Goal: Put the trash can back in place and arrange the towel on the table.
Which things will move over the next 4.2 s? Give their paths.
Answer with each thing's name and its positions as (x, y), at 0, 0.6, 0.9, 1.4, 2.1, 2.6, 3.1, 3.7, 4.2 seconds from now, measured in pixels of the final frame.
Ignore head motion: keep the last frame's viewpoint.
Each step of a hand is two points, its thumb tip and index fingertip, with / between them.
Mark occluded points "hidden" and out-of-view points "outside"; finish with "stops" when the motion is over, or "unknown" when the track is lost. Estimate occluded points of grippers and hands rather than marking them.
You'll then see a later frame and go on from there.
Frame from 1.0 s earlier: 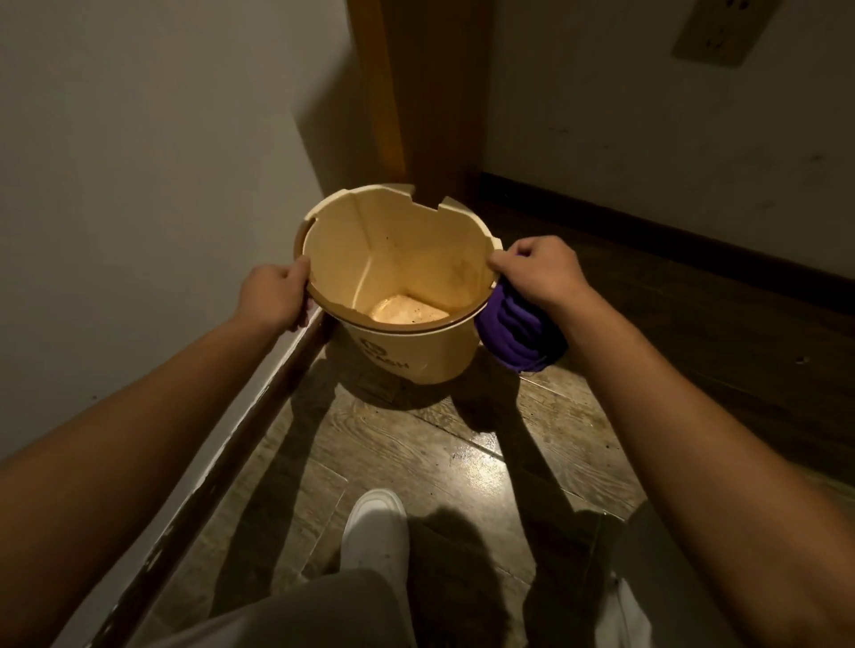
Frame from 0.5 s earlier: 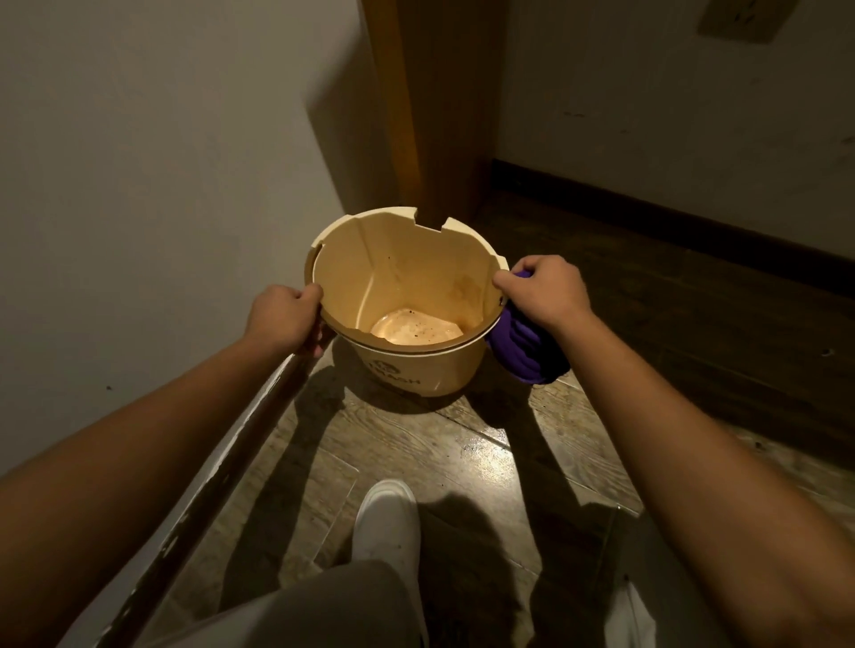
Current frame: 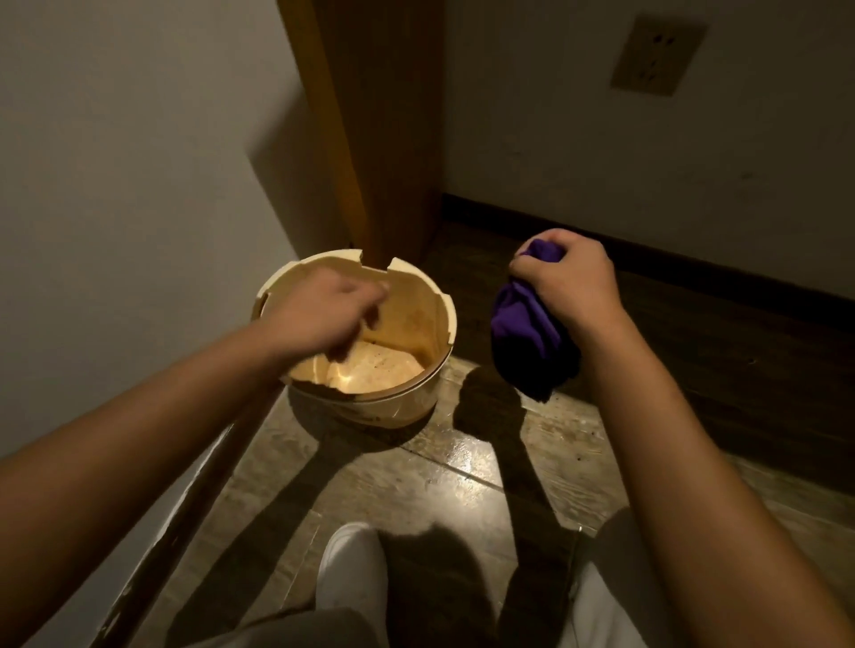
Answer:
purple towel: (532, 327) outside hidden hidden hidden hidden hidden hidden hidden
left hand: (383, 282)/(375, 323) (532, 68)/outside unknown

